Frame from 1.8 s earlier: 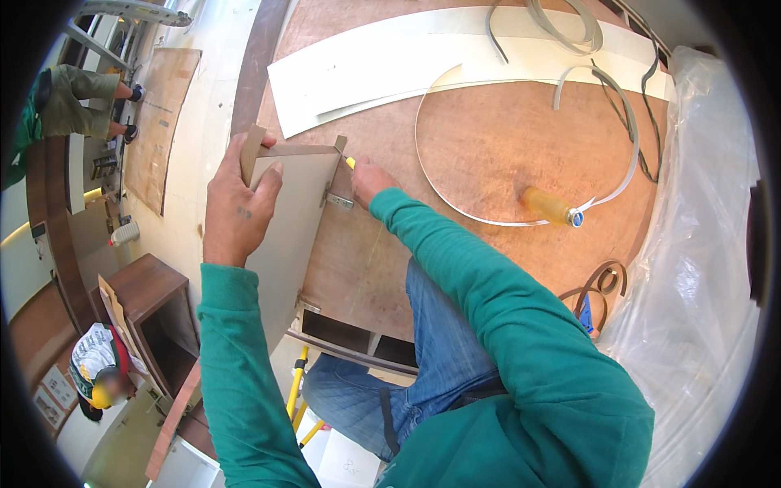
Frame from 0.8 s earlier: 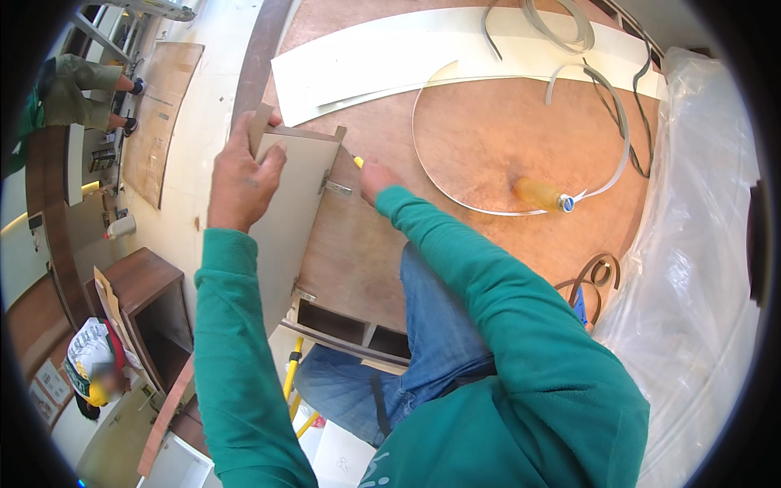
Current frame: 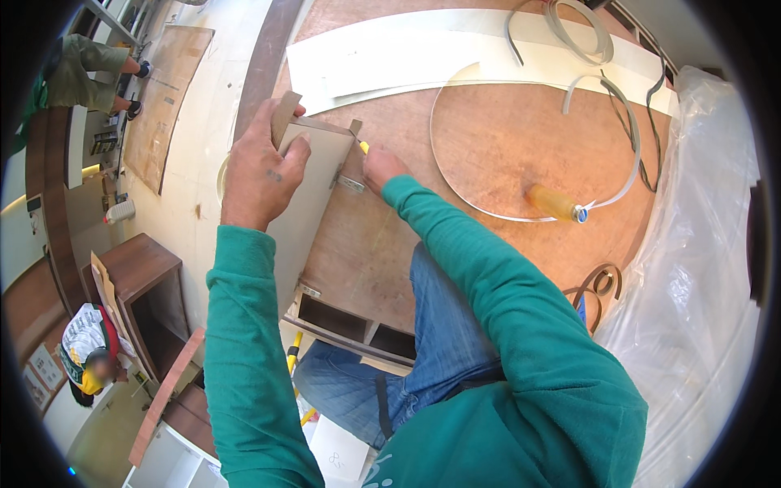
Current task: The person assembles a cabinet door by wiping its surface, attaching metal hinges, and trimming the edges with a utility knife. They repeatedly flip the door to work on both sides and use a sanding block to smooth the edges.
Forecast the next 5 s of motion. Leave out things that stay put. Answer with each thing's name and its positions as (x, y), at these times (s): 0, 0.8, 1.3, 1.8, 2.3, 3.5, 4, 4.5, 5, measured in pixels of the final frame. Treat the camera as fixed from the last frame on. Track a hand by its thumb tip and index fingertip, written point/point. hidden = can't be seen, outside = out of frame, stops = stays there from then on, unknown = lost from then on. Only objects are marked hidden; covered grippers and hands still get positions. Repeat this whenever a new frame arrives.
brown and white cabinet door: (303, 207) (304, 218) (303, 208) (305, 215) (304, 212) (277, 237) (267, 253) (267, 258) (252, 306)
yellow utility knife: (365, 148) (374, 155) (364, 148) (372, 155) (397, 126) (415, 156) stops
left hand: (299, 136)/(292, 113) (300, 145)/(293, 119) (299, 137)/(293, 110) (299, 136)/(293, 111) (306, 144)/(288, 109) (275, 286)/(238, 268) (269, 268)/(231, 254) (278, 268)/(240, 254) (234, 335)/(230, 332)
right hand: (367, 157)/(377, 157) (379, 172)/(386, 167) (370, 159)/(377, 157) (376, 169)/(383, 164) (391, 146)/(405, 133) (427, 190)/(425, 189) (398, 317)/(396, 309) (352, 338)/(343, 330) (268, 249)/(228, 229)

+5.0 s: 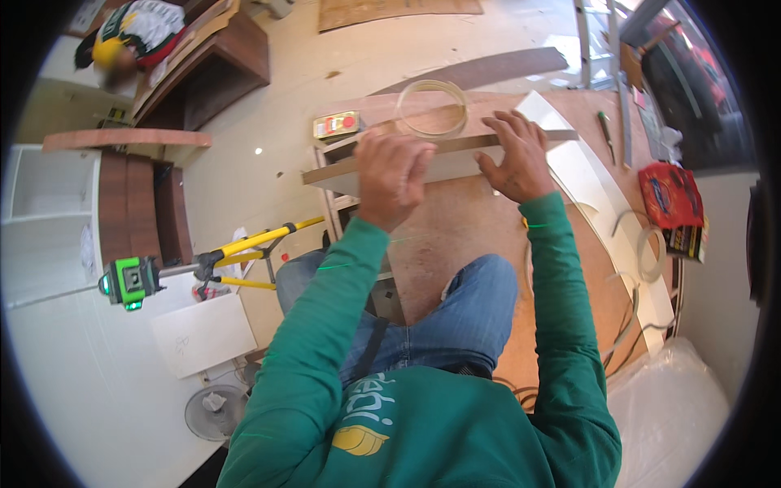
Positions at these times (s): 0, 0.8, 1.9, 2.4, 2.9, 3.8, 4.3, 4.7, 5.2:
brown and white cabinet door: (445, 159) (467, 161) (460, 198) (481, 197) (486, 164) (486, 163) (480, 157) (493, 154) (496, 165)
yellow utility knife: (525, 222) (525, 222) (525, 222) (525, 222) (525, 222) (536, 193) (528, 219) (522, 220) (521, 220)
left hand: (426, 152)/(423, 148) (412, 125)/(422, 159) (453, 237)/(445, 245) (426, 231)/(415, 193) (456, 113)/(438, 92) (451, 164)/(443, 139) (458, 150)/(450, 122) (500, 136)/(484, 106) (491, 160)/(489, 128)
right hand: (486, 153)/(490, 120) (459, 158)/(467, 130) (488, 188)/(475, 192) (482, 222)/(481, 211) (512, 247)/(503, 212) (526, 202)/(532, 203) (516, 227)/(521, 226) (512, 226)/(515, 227) (511, 224)/(514, 226)

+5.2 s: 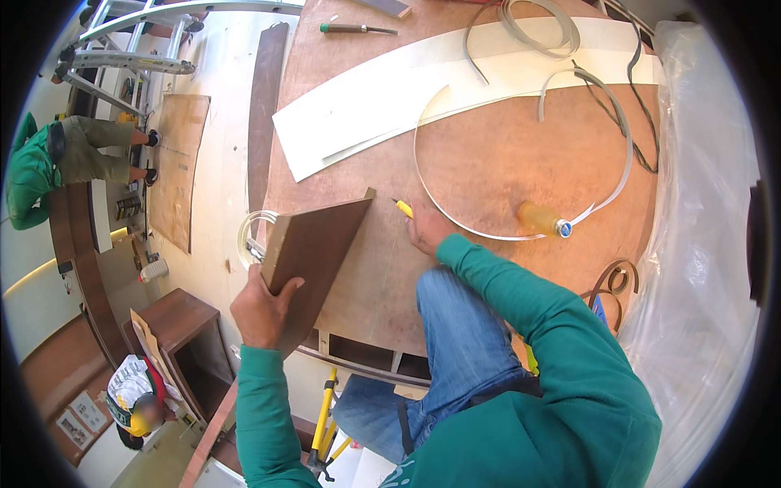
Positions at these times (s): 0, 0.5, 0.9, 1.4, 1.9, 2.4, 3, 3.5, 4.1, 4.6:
brown and white cabinet door: (307, 271) (323, 281) (340, 282) (348, 289) (351, 292) stops
yellow utility knife: (406, 210) (426, 228) (434, 234) (421, 232) (418, 231) (421, 231) (434, 237) (422, 235) (436, 243) (421, 236)
left hand: (298, 279)/(264, 268) (317, 288)/(282, 274) (344, 286)/(316, 254) (362, 284)/(349, 268) (363, 283)/(350, 273) (361, 283)/(347, 273) (364, 282)/(349, 273) stops
right hand: (408, 221)/(414, 213) (431, 238)/(436, 231) (441, 244)/(445, 237) (436, 239)/(437, 234) (434, 234)/(436, 230) (436, 233)/(437, 230) (449, 239)/(451, 235) (437, 238)/(438, 233) (450, 244)/(451, 238) (435, 236)/(436, 232)

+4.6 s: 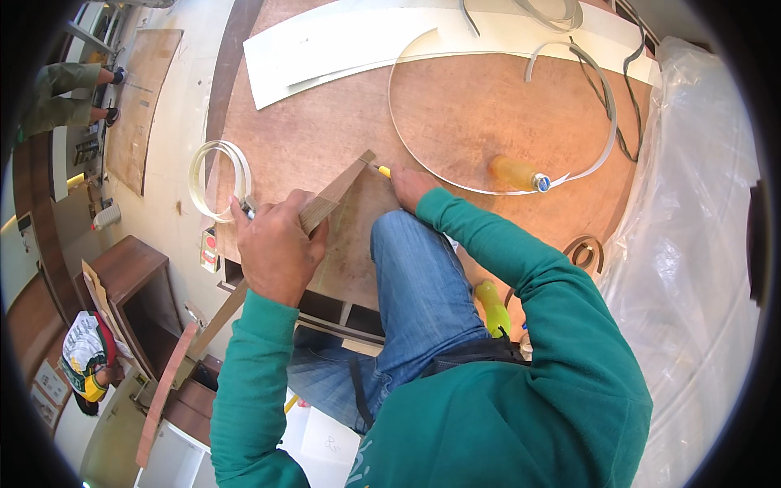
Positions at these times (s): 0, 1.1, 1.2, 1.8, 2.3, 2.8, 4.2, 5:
brown and white cabinet door: (307, 224) (308, 223) (308, 224) (312, 216) (290, 260) (264, 283) (229, 289) (222, 315)
yellow utility knife: (386, 172) (380, 170) (381, 170) (413, 185) (420, 195) (429, 207) stops
left hand: (323, 215)/(308, 203) (322, 214)/(303, 206) (322, 215)/(304, 207) (319, 217)/(305, 206) (340, 256)/(340, 224) (332, 234)/(328, 208) (224, 311)/(224, 303) (197, 350)/(190, 336)
right hand: (398, 180)/(399, 176) (393, 180)/(396, 174) (394, 179)/(397, 175) (419, 194)/(421, 186) (401, 175)/(398, 167) (387, 162)/(382, 152) (305, 214)/(259, 184) (415, 172)/(430, 166)

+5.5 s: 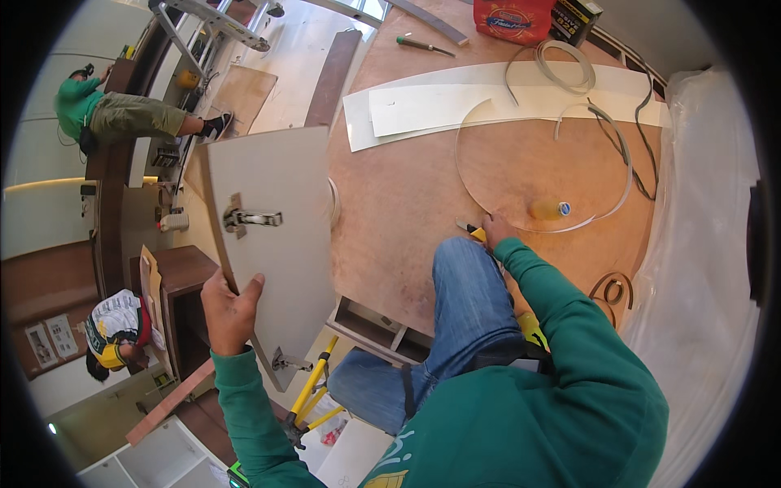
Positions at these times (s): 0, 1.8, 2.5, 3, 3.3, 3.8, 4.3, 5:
brown and white cabinet door: (278, 244) (393, 212) stops
yellow utility knife: (480, 234) (449, 202) (437, 197) (442, 202) (450, 204) (438, 195) (448, 206) (440, 195)
left hand: (260, 278)/(255, 270) (404, 185)/(391, 172) (403, 183)/(390, 182) stops
right hand: (482, 241)/(486, 224) (447, 212)/(454, 212) (443, 211)/(444, 207) (448, 215)/(450, 211) (451, 218)/(455, 214) (441, 208)/(445, 207) (454, 219)/(455, 216) (445, 209)/(446, 207)

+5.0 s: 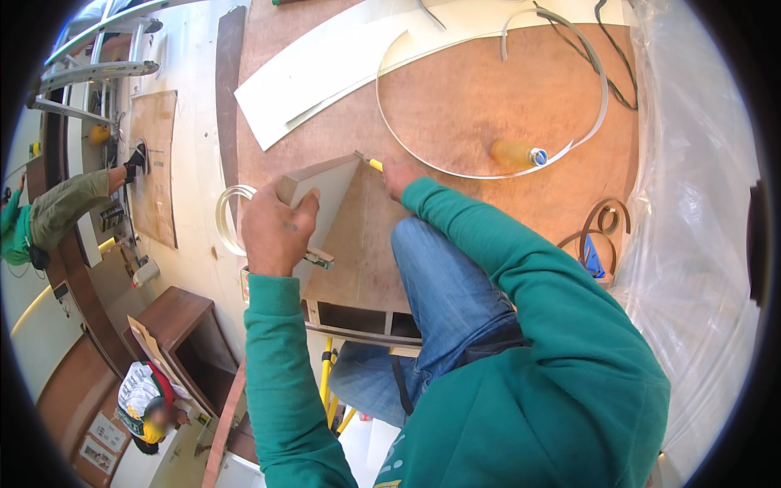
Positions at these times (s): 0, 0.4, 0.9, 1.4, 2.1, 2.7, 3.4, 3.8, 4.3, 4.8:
brown and white cabinet door: (317, 229) (317, 232) (352, 216) (310, 206) (304, 217) (301, 220) (295, 276) (287, 332) (225, 358) (288, 265)
yellow utility knife: (377, 166) (387, 172) (420, 175) (426, 183) (435, 196) (435, 196) (435, 196) (435, 196) (435, 196) (429, 181)
left hand: (314, 195)/(300, 195) (312, 192)/(298, 191) (352, 225)/(339, 194) (306, 200)/(293, 196) (295, 197)/(288, 182) (306, 214)/(279, 195) (259, 297)/(286, 282) (283, 351)/(283, 344) (236, 403)/(230, 388) (257, 333)/(247, 306)
right hand: (390, 176)/(391, 171) (399, 185)/(400, 176) (424, 188)/(423, 172) (373, 154)/(357, 146) (310, 88)/(305, 86) (343, 181)/(331, 137) (352, 159)/(326, 144) (382, 176)/(381, 179) (407, 193)/(412, 183) (439, 202)/(448, 174)

